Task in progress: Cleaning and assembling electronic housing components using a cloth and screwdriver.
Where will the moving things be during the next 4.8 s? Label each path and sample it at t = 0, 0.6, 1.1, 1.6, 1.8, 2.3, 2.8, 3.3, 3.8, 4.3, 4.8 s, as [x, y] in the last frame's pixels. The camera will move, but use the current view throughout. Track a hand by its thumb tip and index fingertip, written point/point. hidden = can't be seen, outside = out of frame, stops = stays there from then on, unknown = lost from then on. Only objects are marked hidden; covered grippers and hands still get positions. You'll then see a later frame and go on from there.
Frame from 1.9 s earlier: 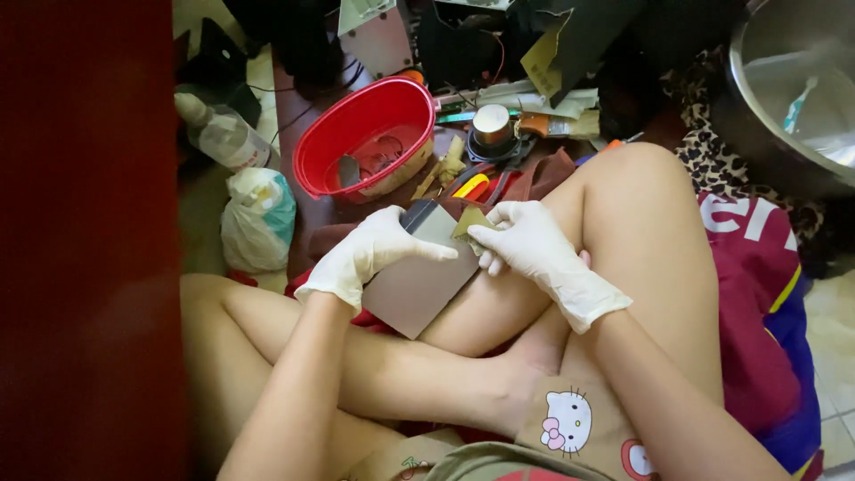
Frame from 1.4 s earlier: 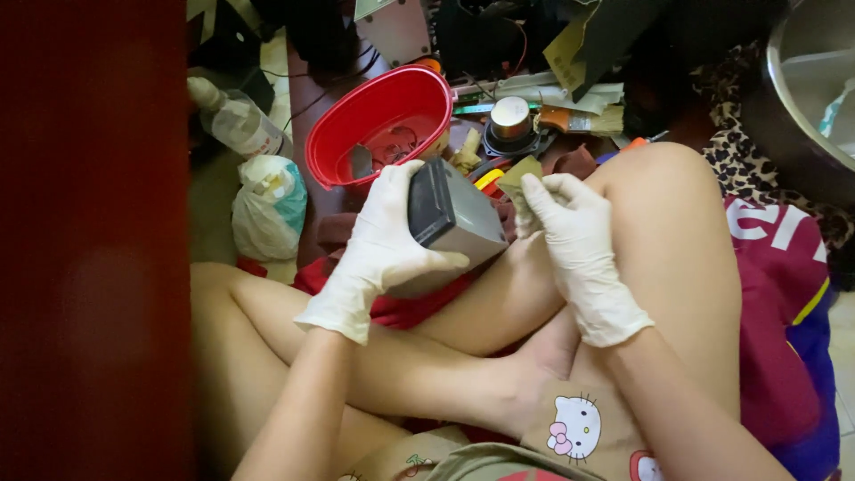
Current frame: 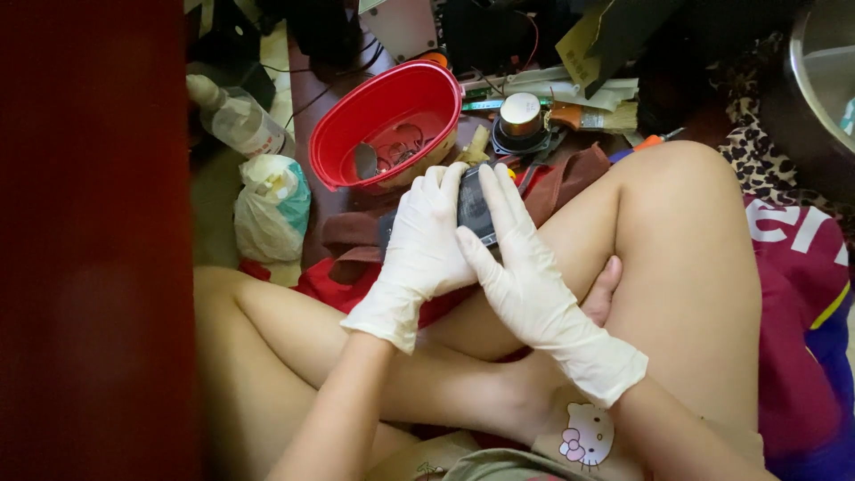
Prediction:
silver speaker box with black front: [468, 218] [474, 204] [477, 202] [476, 199] [478, 202] [477, 203] [468, 196] [469, 195] [469, 207] stops
left hand: [493, 258]/[467, 165] [493, 227]/[472, 139] [488, 237]/[471, 156] [484, 238]/[470, 163] [483, 235]/[468, 164] [481, 230]/[471, 165] [478, 223]/[468, 161] [475, 222]/[463, 155] [500, 253]/[460, 161] stops
right hand: [460, 236]/[480, 169] [483, 219]/[508, 174] [478, 231]/[513, 185] [470, 218]/[504, 169] [478, 227]/[511, 182] [486, 219]/[509, 178] [461, 193]/[483, 146] [460, 214]/[497, 163] [479, 173]/[488, 151] [481, 194]/[495, 150] [486, 194]/[504, 154]

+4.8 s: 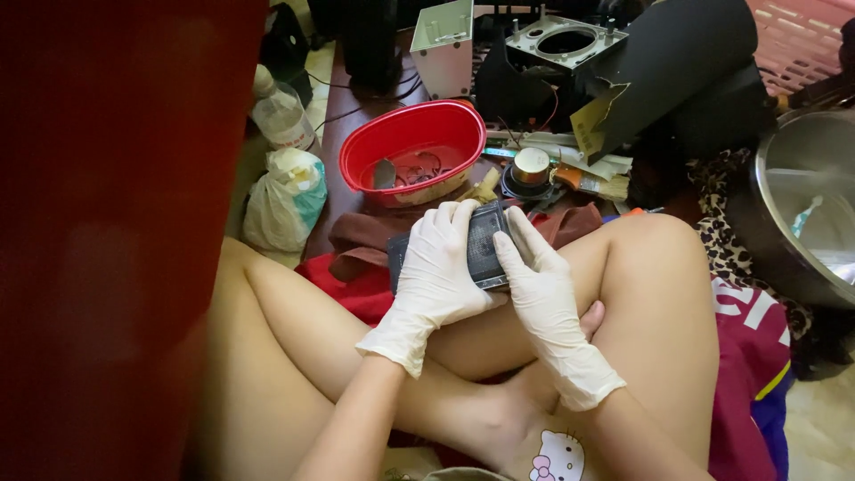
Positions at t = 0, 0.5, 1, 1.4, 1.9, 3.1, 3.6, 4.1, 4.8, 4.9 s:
silver speaker box with black front: [477, 249] [477, 250] [476, 249] [472, 250] [453, 232] [427, 233] [426, 234] [446, 247] [451, 254] [452, 251]
small piece of sandpaper: hidden hidden hidden hidden [484, 204] [413, 144] [414, 156] stops
left hand: [497, 293]/[477, 204] [498, 295]/[475, 204] [499, 293]/[476, 203] [494, 301]/[463, 205] [478, 282]/[422, 194] [452, 259]/[388, 191] [453, 259]/[390, 191] [447, 220]/[420, 190] [376, 224]/[391, 213] [357, 226]/[381, 211]
right hand: [493, 237]/[512, 206] [481, 237]/[497, 215] [486, 237]/[501, 213] [499, 217]/[493, 200] [497, 217]/[491, 205] [423, 130]/[430, 135] [461, 100]/[467, 95] [458, 260]/[465, 213] [468, 300]/[487, 224] [475, 297]/[490, 222]

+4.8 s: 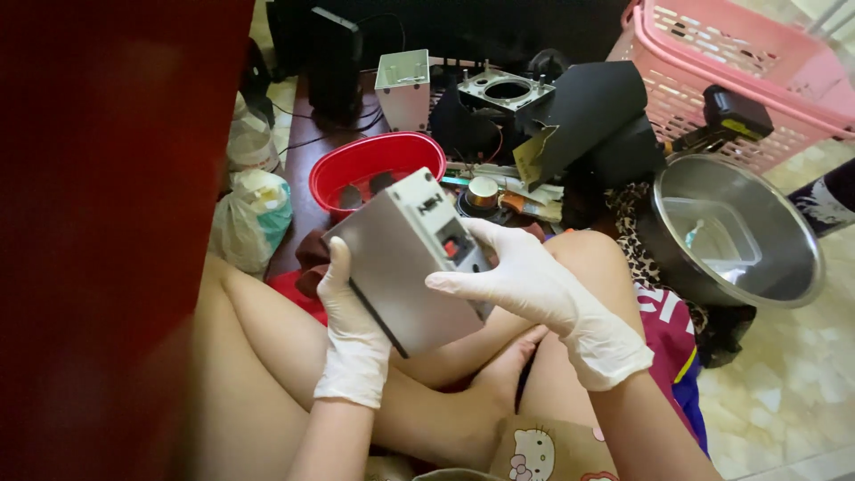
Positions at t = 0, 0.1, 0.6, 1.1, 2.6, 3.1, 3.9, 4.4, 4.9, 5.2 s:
silver speaker box with black front: [406, 265] [407, 261] [406, 260] [430, 268] [423, 294] [422, 295] [421, 292] [407, 282] [382, 258] [376, 256]
left hand: [338, 240]/[349, 233] [320, 242]/[340, 232] [332, 237]/[357, 229] [356, 238]/[385, 236] [368, 263]/[380, 271] [368, 264]/[379, 273] [365, 263]/[378, 274] [345, 257]/[367, 263] [321, 261]/[341, 252] [293, 257]/[321, 249]
right hand: [426, 293]/[437, 237] [432, 289]/[440, 234] [442, 266]/[445, 229] [442, 241]/[444, 221] [453, 258]/[455, 258] [454, 258]/[456, 264] [447, 255]/[451, 261] [481, 231]/[443, 242] [421, 247]/[434, 220] [401, 285]/[430, 214]

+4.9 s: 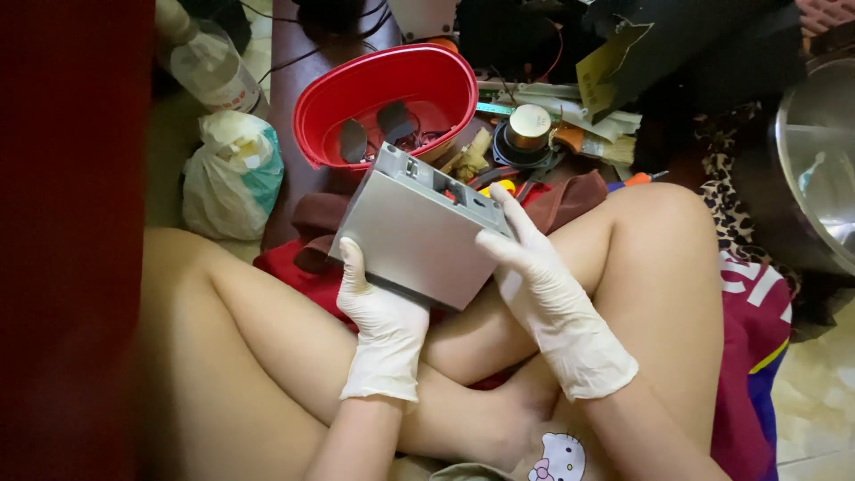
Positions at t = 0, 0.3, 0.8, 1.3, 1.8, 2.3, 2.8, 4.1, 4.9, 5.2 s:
silver speaker box with black front: [418, 231] [410, 232] [404, 248] [405, 249] [397, 247] [394, 264] [398, 266] [403, 257] stops
round speaker driver with metal magnet: [526, 132] [526, 132] [526, 132] [526, 132] [526, 132] [520, 135] [577, 132] [568, 134] [577, 124] [572, 128]
left hand: [340, 239]/[364, 222] [299, 244]/[337, 227] [313, 227]/[330, 234] [319, 229]/[334, 243] [318, 250]/[313, 238] [306, 249]/[315, 236] [311, 253]/[321, 236] [525, 111]/[517, 123] [539, 65]/[557, 77] [556, 53]/[573, 66]
right hand: [471, 230]/[488, 176] [443, 277]/[483, 168] [432, 295]/[457, 198] [432, 292]/[456, 200] [426, 294]/[450, 198] [497, 139]/[547, 129] [596, 103]/[593, 133] [571, 117]/[586, 129] [586, 111]/[589, 126] [580, 115]/[585, 129]

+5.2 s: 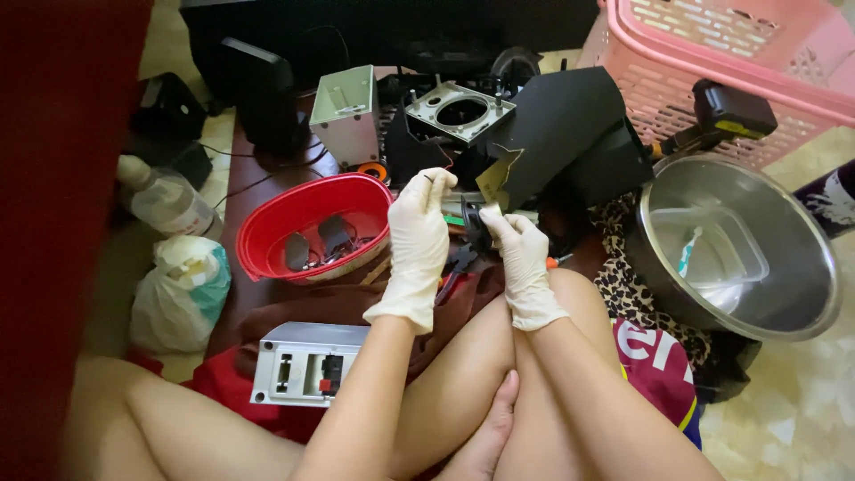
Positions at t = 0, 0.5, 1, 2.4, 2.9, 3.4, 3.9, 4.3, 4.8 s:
silver speaker box with black front: [309, 363] [309, 363] [309, 363] [325, 397] [332, 383] [339, 380] [349, 372] stops
round speaker driver with metal magnet: [480, 223] [458, 218] [436, 182] stops
yellow and red screwdriver: [424, 286] [424, 286] [424, 286] [424, 286] [424, 280] [436, 283] [441, 281] stops
left hand: [440, 177]/[455, 185] [296, 221]/[307, 217] [252, 258]/[240, 257] [354, 407]/[312, 315] [339, 403]/[312, 310] [340, 402]/[317, 314] [345, 396]/[326, 310] [341, 397]/[323, 310] [353, 397]/[328, 315]
right hand: [485, 212]/[494, 221] [454, 214]/[478, 216] [424, 192]/[458, 188] [452, 271]/[445, 261] [434, 292]/[429, 267] [437, 296]/[434, 267] [443, 292]/[436, 265] stops

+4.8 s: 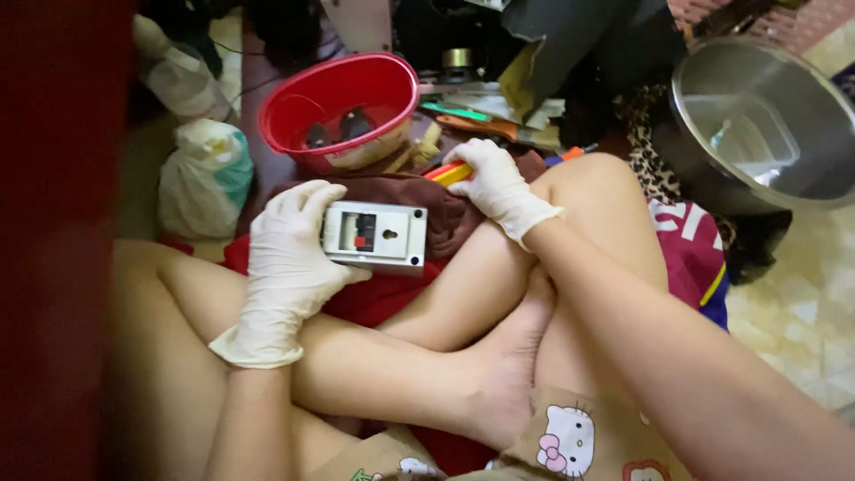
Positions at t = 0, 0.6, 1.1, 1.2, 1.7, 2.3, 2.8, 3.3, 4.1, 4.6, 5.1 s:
silver speaker box with black front: [371, 237] [362, 228] [353, 234] [351, 237] [336, 241] [282, 261] stops
yellow and red screwdriver: [450, 174] [544, 87] [398, 90] [384, 97] [342, 139] [364, 145] [355, 151] [352, 139] [349, 138] [350, 147] [345, 144]
left hand: [369, 273]/[345, 188] [381, 256]/[338, 191] [376, 259]/[332, 190] [375, 258]/[332, 190] [382, 223]/[341, 167] [397, 185]/[385, 164] [392, 182]/[387, 148] [402, 168]/[395, 121] [396, 160]/[394, 124] [406, 169]/[390, 134] [402, 167]/[390, 133]
right hand: [452, 193]/[449, 163] [545, 92]/[551, 67] [411, 81]/[429, 34] [398, 86]/[417, 42] [356, 145]/[361, 95] [356, 120]/[406, 106] [373, 137]/[385, 111] [383, 118]/[371, 100] [382, 108]/[356, 94] [350, 98]/[367, 77] [318, 52]/[402, 55]

